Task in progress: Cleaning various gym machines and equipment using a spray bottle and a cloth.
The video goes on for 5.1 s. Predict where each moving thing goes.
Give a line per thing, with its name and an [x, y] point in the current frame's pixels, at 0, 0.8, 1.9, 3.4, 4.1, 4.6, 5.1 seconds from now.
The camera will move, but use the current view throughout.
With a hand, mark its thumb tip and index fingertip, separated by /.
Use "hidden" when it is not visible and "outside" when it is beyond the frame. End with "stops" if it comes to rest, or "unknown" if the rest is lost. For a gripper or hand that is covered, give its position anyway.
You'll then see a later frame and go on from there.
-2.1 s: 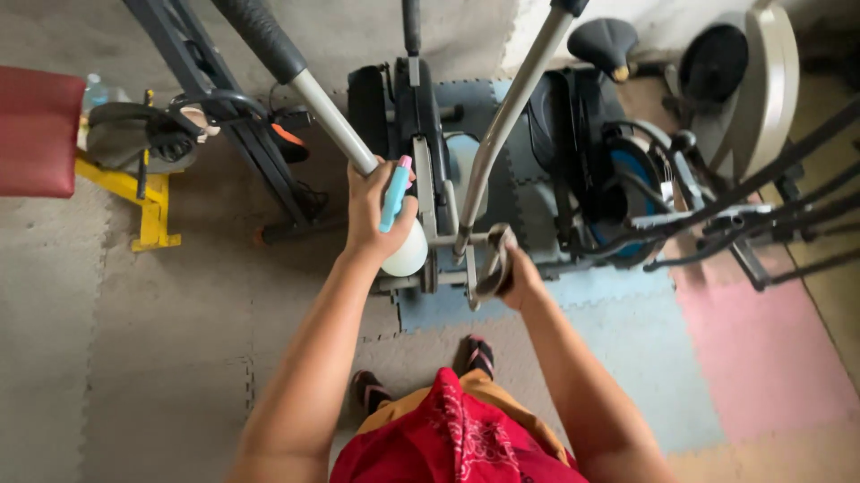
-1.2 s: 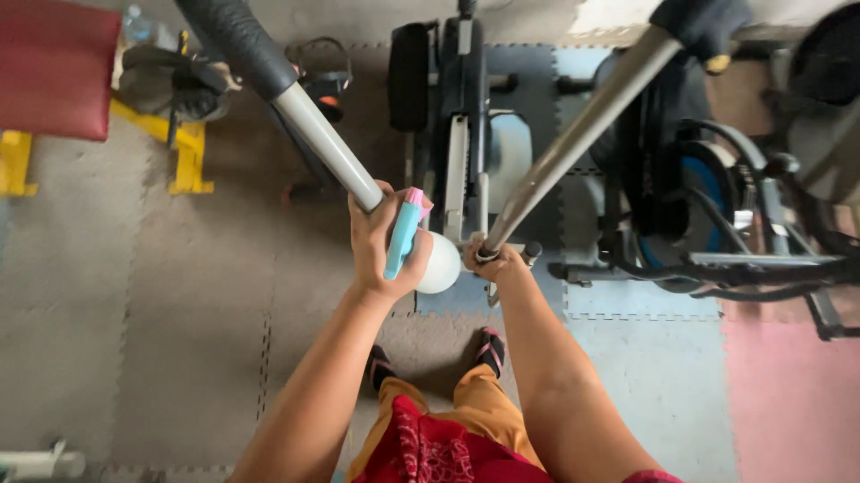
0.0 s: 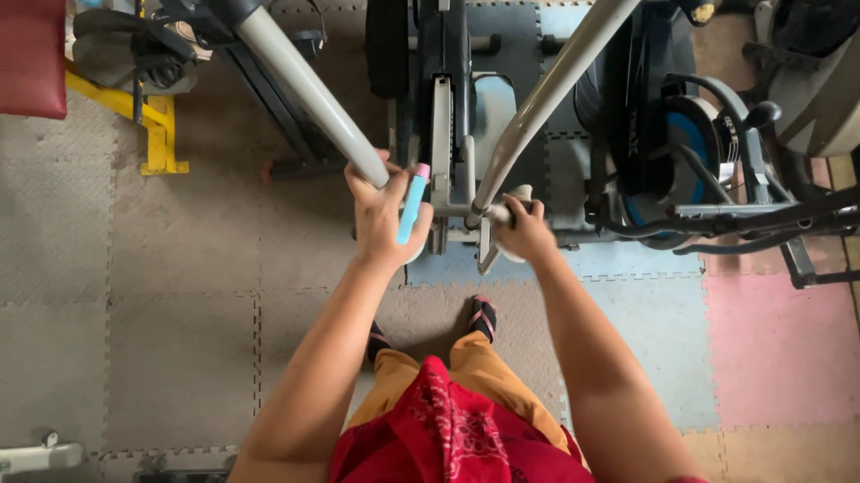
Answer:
white spray bottle with blue and pink nozzle: [413, 219] [409, 216] [365, 292] [279, 340] [329, 455] outside outside
grey and black cleaning cloth: [516, 219] [525, 209] [509, 191] [289, 299] [301, 426] outside outside
left hand: [420, 202]/[418, 173] [416, 197]/[412, 169] [375, 291]/[371, 262] [300, 328]/[271, 303] [332, 443]/[300, 437] outside outside
right hand: [498, 222]/[509, 190] [527, 193]/[530, 202] [499, 210]/[506, 202] [283, 315]/[281, 298] [290, 443]/[289, 430] outside outside

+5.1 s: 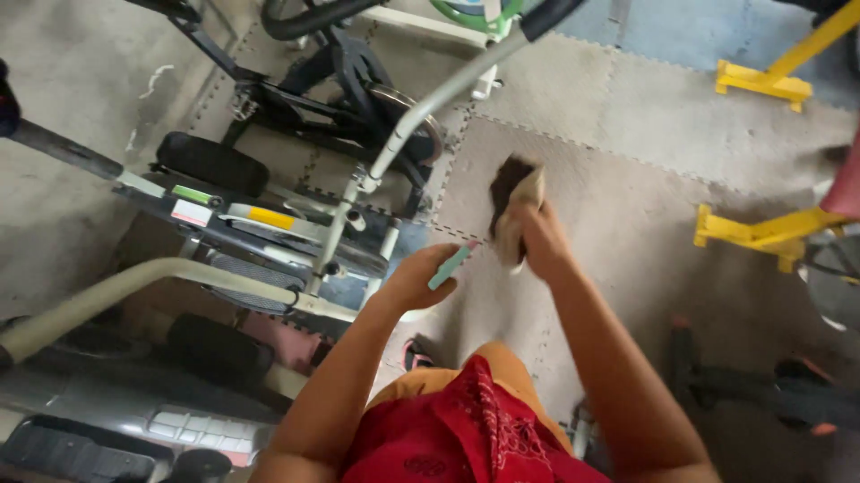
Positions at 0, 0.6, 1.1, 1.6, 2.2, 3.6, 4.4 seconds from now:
white spray bottle with blue and pink nozzle: [438, 278] [423, 238] [396, 246] [369, 259] [403, 201] [453, 133] [467, 130]
grey and black cleaning cloth: [515, 204] [430, 118] [414, 141] [404, 171] [402, 126] [461, 75] outside
left hand: [454, 282]/[462, 251] [436, 233]/[432, 209] [406, 241]/[389, 217] [379, 257]/[366, 229] [414, 202]/[410, 175] [465, 131]/[464, 103] [481, 130]/[482, 97]
right hand: [517, 209]/[513, 201] [453, 123]/[440, 92] [414, 150]/[408, 149] [386, 176]/[383, 165] [425, 125]/[404, 106] [483, 76]/[479, 66] outside

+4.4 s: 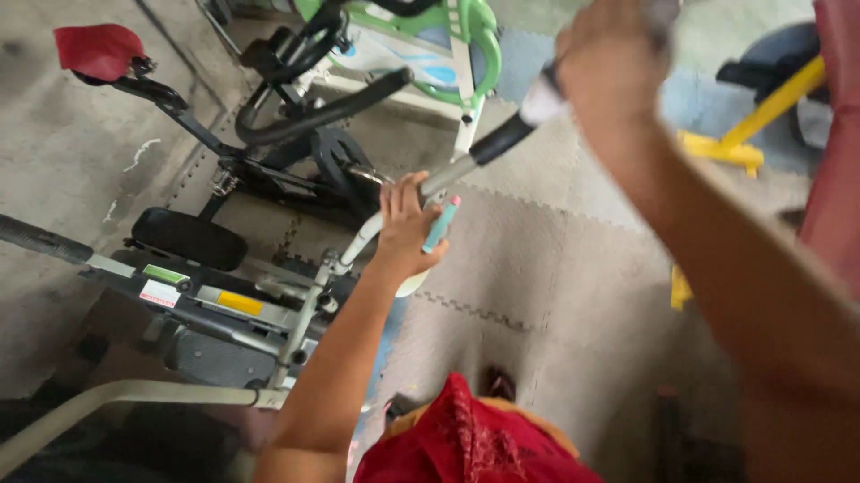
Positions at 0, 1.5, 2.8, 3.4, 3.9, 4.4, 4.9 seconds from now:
white spray bottle with blue and pink nozzle: [430, 241] [446, 225] [470, 329] [616, 310] [684, 282] [736, 208] [830, 147]
grey and black cleaning cloth: [564, 83] [590, 78] [504, 294] [650, 290] [746, 290] [808, 216] outside
left hand: [444, 241]/[444, 212] [455, 223]/[452, 196] [479, 336]/[495, 308] [621, 318]/[635, 300] [684, 293]/[693, 286] [736, 215]/[747, 209] [834, 150]/[833, 147]
right hand: [607, 90]/[578, 65] [545, 88]/[557, 63] [509, 304]/[506, 302] [665, 284]/[645, 296] [780, 285]/[744, 274] [844, 216]/[812, 207] outside

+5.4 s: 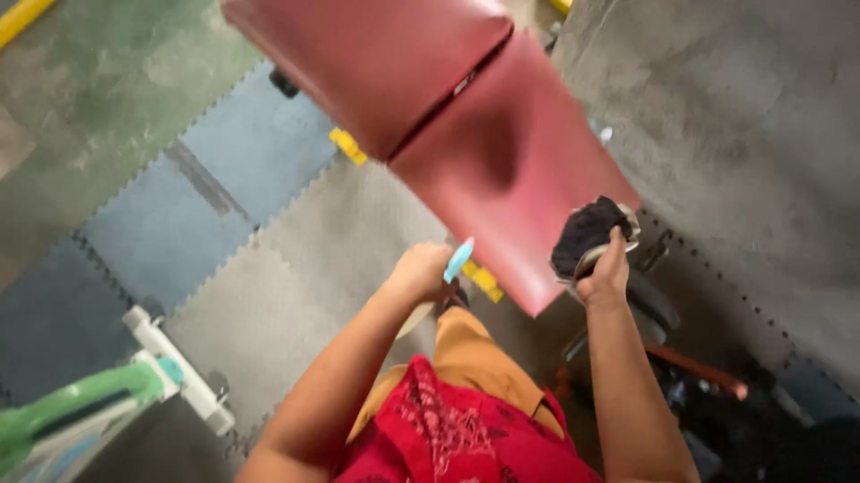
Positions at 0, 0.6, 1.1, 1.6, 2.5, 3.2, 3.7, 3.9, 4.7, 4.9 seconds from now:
white spray bottle with blue and pink nozzle: [446, 275] [424, 235] [416, 201] [435, 182] [442, 185] [430, 188] [415, 190] stops
grey and black cleaning cloth: [591, 237] [479, 186] [547, 98] [532, 65] [544, 130] [492, 158] [534, 282] [475, 207] [478, 182] [521, 193]
left hand: [449, 281]/[447, 275] [428, 239]/[426, 227] [425, 198]/[427, 175] [443, 182]/[446, 159] [448, 193]/[451, 162] [440, 194]/[449, 163] [425, 196]/[441, 169] [420, 196]/[437, 171] [421, 192]/[433, 168] [424, 190]/[434, 169]
right hand: [619, 229]/[602, 220] [442, 212]/[452, 177] [518, 103]/[531, 77] [512, 88]/[517, 63] [521, 152]/[534, 125] [469, 177]/[485, 148] [518, 264]/[533, 265] [452, 213]/[475, 197] [464, 191]/[485, 175] [499, 208]/[513, 184]

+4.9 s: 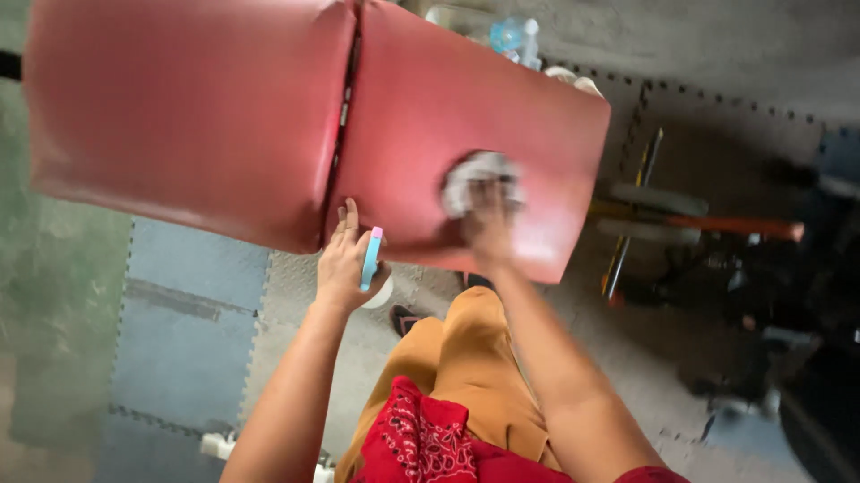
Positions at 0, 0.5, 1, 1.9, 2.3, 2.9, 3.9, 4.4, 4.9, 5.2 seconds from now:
white spray bottle with blue and pink nozzle: [374, 271] [374, 269] [356, 304] [223, 301] [170, 299] [195, 281] [159, 263] [193, 247] [205, 239] [190, 238]
grey and black cleaning cloth: [482, 188] [532, 94] [352, 229] [375, 260] [345, 257] [227, 212] [201, 174] [286, 2] [253, 218] [279, 141]
left hand: [381, 266]/[378, 239] [386, 264]/[377, 240] [369, 299]/[350, 269] [223, 280]/[217, 279] [169, 273]/[165, 278] [198, 280]/[192, 270] [166, 252]/[146, 232] [206, 248]/[185, 214] [211, 248]/[191, 215] [196, 244]/[181, 203]
right hand: [468, 216]/[469, 183] [503, 100]/[514, 68] [362, 254]/[344, 245] [396, 250]/[372, 252] [364, 249]/[347, 248] [233, 253]/[201, 220] [229, 204]/[185, 202] [269, 29]/outside [252, 250]/[234, 214] [272, 179]/[256, 135]

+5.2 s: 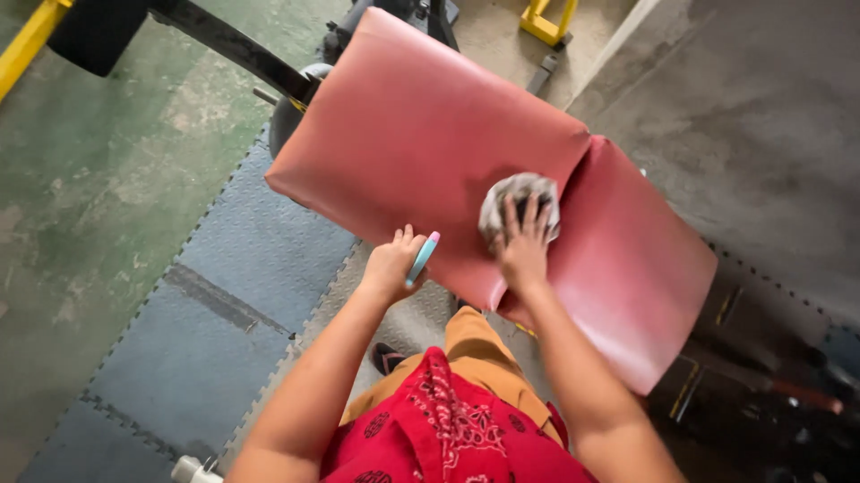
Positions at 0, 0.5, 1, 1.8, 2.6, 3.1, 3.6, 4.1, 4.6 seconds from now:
white spray bottle with blue and pink nozzle: [421, 264] [411, 252] [384, 280] [291, 326] [296, 315] [268, 221] [268, 159] [278, 154] [260, 192]
grey and black cleaning cloth: [520, 211] [536, 98] [372, 204] [358, 283] [322, 273] [346, 178] [386, 18] [300, 128] [366, 28]
left hand: [422, 271]/[427, 234] [420, 253]/[412, 220] [389, 269]/[384, 251] [286, 292]/[284, 278] [306, 315]/[300, 306] [277, 220]/[272, 193] [276, 151]/[269, 126] [288, 147]/[286, 120] [271, 184]/[268, 159]
right hand: [495, 236]/[504, 200] [511, 94]/[517, 74] [386, 237]/[365, 226] [363, 261]/[335, 264] [352, 256]/[319, 252] [321, 215]/[310, 177] [376, 19]/[384, 1] [301, 163]/[279, 142] [334, 52]/[340, 47]

